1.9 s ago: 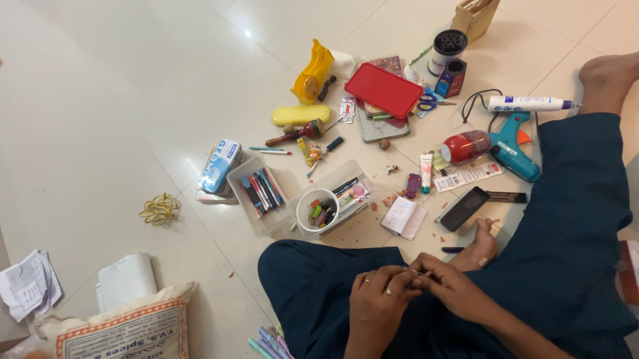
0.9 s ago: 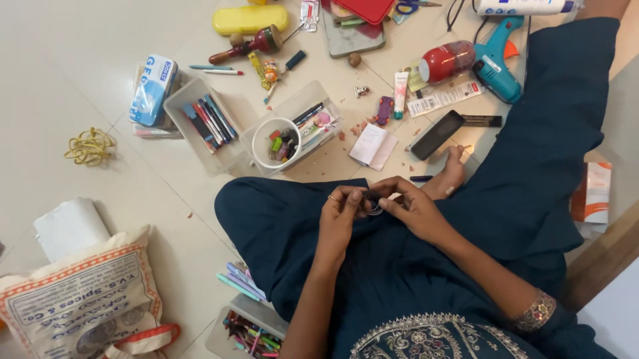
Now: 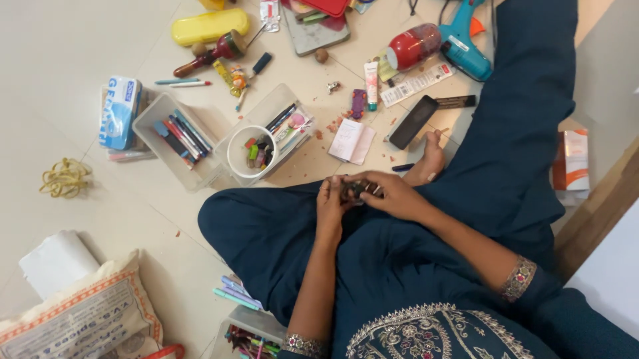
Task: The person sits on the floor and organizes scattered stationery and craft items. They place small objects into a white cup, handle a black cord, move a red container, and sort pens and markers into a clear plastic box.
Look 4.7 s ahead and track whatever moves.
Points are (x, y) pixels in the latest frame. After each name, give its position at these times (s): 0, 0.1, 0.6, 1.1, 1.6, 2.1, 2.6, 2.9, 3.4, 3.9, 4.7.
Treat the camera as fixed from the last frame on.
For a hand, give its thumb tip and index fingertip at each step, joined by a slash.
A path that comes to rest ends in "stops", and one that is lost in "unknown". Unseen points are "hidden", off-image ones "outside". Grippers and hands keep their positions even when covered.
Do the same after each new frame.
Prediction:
small dark cord bundle with metal rings: (355, 189) (375, 170) (579, 123) hidden hidden hidden hidden hidden hidden hidden hidden
left hand: (336, 178)/(345, 180) (336, 178)/(348, 177) (347, 182)/(351, 177) (347, 181)/(351, 176) (345, 183)/(349, 176) (339, 185)/(333, 169) (343, 187)/(337, 168) (344, 188)/(336, 169) (351, 190)/(341, 169) (352, 187)/(344, 174) (283, 177)/(275, 168)
right hand: (363, 197)/(350, 177) (377, 177)/(369, 156) (581, 129)/(589, 116) (446, 104)/(447, 86) (394, 86)/(400, 81) (349, 177)/(350, 163) (355, 173)/(352, 163) (357, 173)/(357, 169) (353, 172)/(355, 166) (347, 176)/(352, 172) (360, 156)/(361, 149)

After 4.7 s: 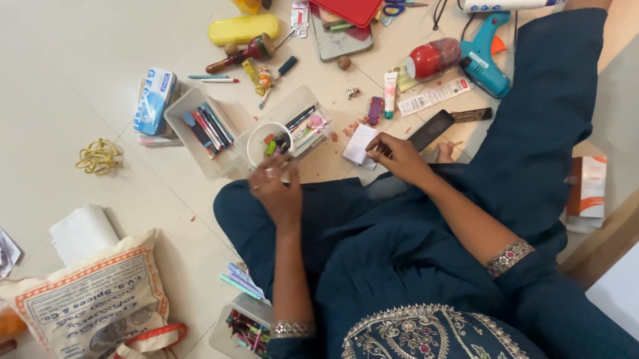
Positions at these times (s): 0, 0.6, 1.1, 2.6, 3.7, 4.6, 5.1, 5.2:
small metal binder clip: (352, 93) (352, 93) (352, 104) (397, 121) (365, 156) (362, 159) stops
small pink-white notepad: (360, 146) (360, 146) (360, 146) (368, 143) (353, 163) (349, 163) (353, 167) (353, 167)
left hand: (294, 167)/(287, 157) (268, 155)/(247, 144) (271, 156)/(252, 142) (363, 161)/(357, 139) (343, 160)/(341, 158) (337, 161)/(339, 158) (343, 164)/(345, 161) (343, 164)/(344, 161)
right hand: (369, 155)/(371, 149) (353, 103)/(353, 99) (346, 107)/(353, 100) (405, 124)/(413, 119) (381, 153)/(376, 152) (378, 155)/(375, 155) (378, 158)/(373, 157) (374, 158)/(374, 156)

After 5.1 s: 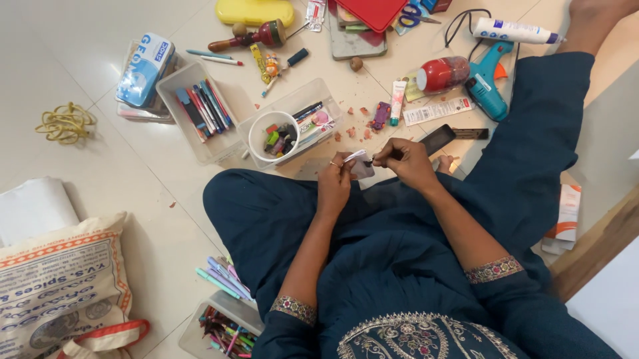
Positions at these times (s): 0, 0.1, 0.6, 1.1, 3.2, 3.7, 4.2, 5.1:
small metal binder clip: (368, 163) (368, 162) (354, 122) (295, 107) stops
small pink-white notepad: (359, 165) (359, 164) (342, 126) (308, 112) stops
red plastic lid: (373, 11) (373, 11) (373, 11) (373, 11) (373, 11) (373, 11) (373, 11) (374, 51)
colorful patterned booklet: (349, 18) (349, 18) (349, 18) (349, 18) (349, 18) (349, 18) (349, 18) (374, 27)
green packet: (356, 28) (356, 28) (356, 28) (356, 28) (356, 28) (356, 28) (356, 28) (376, 90)
shallow metal tray: (357, 43) (357, 43) (357, 43) (357, 43) (357, 43) (357, 43) (357, 43) (376, 104)
left hand: (352, 159)/(353, 157) (352, 160)/(353, 157) (314, 145)/(298, 131) (296, 151)/(287, 140) (354, 153)/(361, 146) (357, 155)/(365, 147) (355, 159)/(361, 151) (354, 160)/(348, 135)
right hand: (384, 159)/(380, 158) (380, 159)/(380, 156) (359, 131)/(358, 116) (316, 105)/(307, 95) unknown

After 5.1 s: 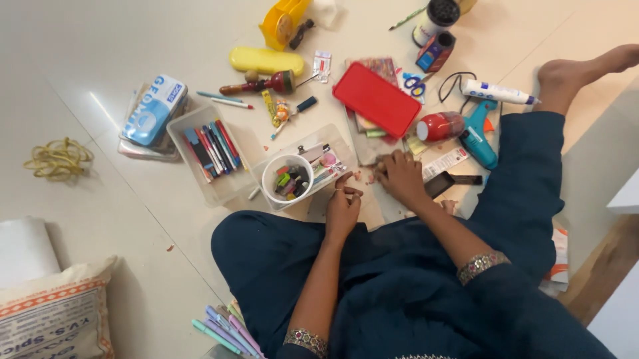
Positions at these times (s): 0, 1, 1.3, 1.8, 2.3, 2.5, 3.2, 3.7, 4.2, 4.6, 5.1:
red plastic lid: (376, 100) (393, 149) (394, 143) (398, 123) (292, 163) (209, 176) (214, 148) (212, 146) (214, 141) stops
colorful patterned booklet: (377, 80) (386, 139) stops
green packet: (375, 133) (387, 177) stops
shallow metal tray: (375, 146) (381, 189) stops
left hand: (356, 197)/(350, 173) (363, 211)/(367, 199) (363, 212)/(371, 200) (368, 209)/(370, 200) (276, 203)/(263, 188) (191, 214)/(179, 200) (195, 170)/(187, 161) (200, 173)/(190, 165) (215, 159)/(190, 160) (251, 153)/(227, 137) (249, 157)/(225, 140)
right hand: (378, 175)/(384, 160) (401, 188)/(403, 165) (408, 176)/(411, 168) (435, 158)/(432, 152) (376, 199)/(371, 189) (371, 205)/(365, 195) (363, 216)/(358, 207) stops

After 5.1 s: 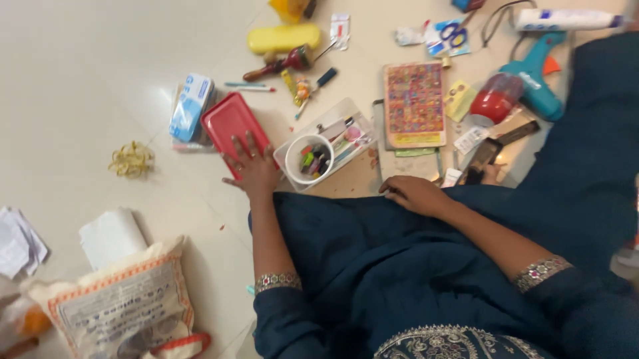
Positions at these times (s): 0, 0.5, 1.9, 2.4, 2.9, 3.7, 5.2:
colorful patterned booklet: (414, 105) (420, 115) hidden hidden hidden outside outside
left hand: (271, 146)/(247, 131) (280, 166)/(265, 152) (399, 222)/(405, 210) (390, 216)/(401, 203) (390, 215)/(399, 203) (385, 182)/(365, 167) (402, 175)/(399, 166)
right hand: (389, 196)/(384, 190) (433, 151)/(440, 133) unknown

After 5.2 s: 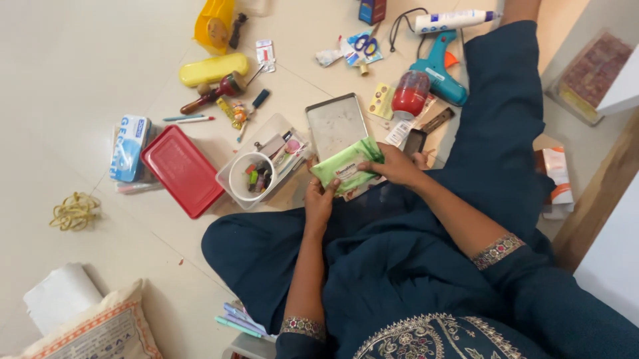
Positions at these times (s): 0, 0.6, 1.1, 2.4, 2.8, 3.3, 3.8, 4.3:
green packet: (348, 167) (472, 70) (577, 107) stops
red and clear plastic jar: (410, 95) (410, 95) (410, 95) (386, 102) (381, 106) (360, 118) (273, 145) (269, 153)
right hand: (361, 168)/(362, 157) (495, 84)/(488, 86) (548, 97)/(546, 94) (392, 127)/(404, 83) (380, 127)/(385, 86) (356, 139)/(363, 107) (271, 172)/(272, 121) (274, 172)/(269, 138)

